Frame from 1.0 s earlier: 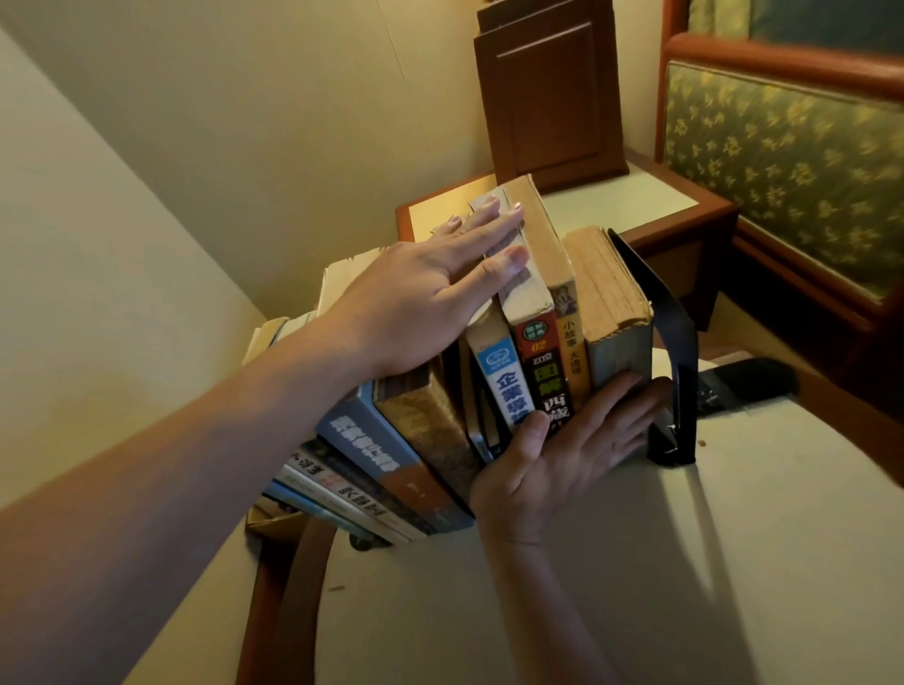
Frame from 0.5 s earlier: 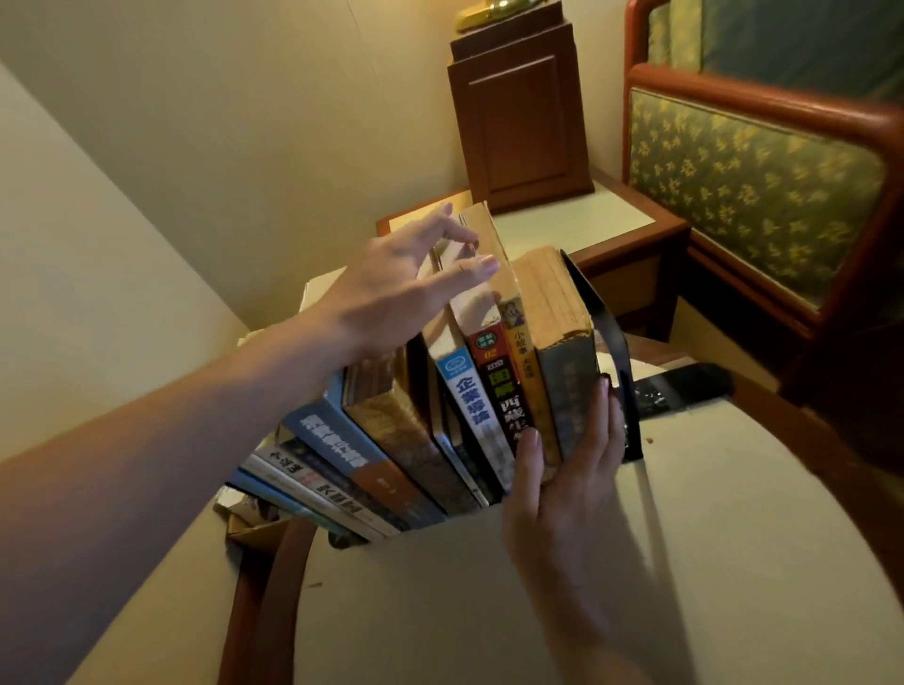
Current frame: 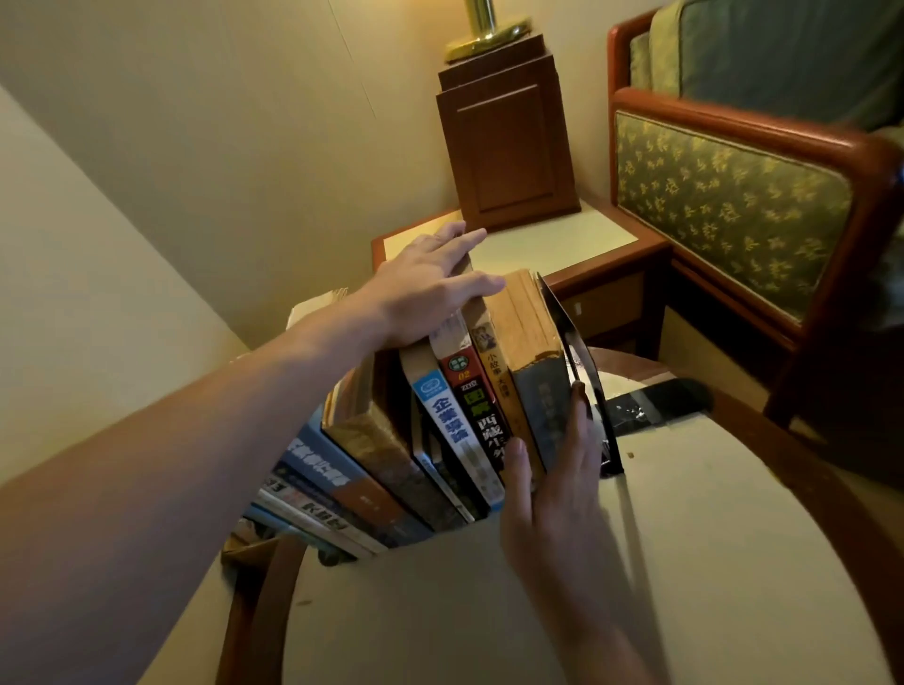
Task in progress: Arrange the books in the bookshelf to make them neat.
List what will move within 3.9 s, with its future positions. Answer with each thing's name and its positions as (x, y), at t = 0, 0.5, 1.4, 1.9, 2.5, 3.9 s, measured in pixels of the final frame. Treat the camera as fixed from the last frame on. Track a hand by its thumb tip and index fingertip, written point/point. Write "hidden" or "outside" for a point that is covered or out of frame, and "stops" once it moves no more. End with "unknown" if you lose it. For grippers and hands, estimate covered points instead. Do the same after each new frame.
thick worn dark-spined book: (537, 360) (530, 357) (527, 355) (509, 359) (505, 358) (486, 336)
thin yellow-spined book: (490, 350) (487, 359) (490, 361) (470, 364) (473, 371) (419, 297)
black and red spined book: (462, 370) (459, 379) (458, 372) (440, 380) (448, 387) (397, 317)
blue and white spined book: (441, 403) (433, 405) (430, 401) (418, 410) (427, 418) (406, 402)
left hand: (504, 277)/(485, 227) (503, 285)/(483, 234) (497, 282)/(481, 240) (475, 300)/(463, 252) (470, 303)/(461, 256) (329, 361)/(315, 315)
right hand: (513, 444)/(574, 391) (498, 422)/(574, 388) (493, 402)/(561, 378) (496, 423)/(547, 373) (502, 395)/(500, 363) (392, 416)/(388, 345)

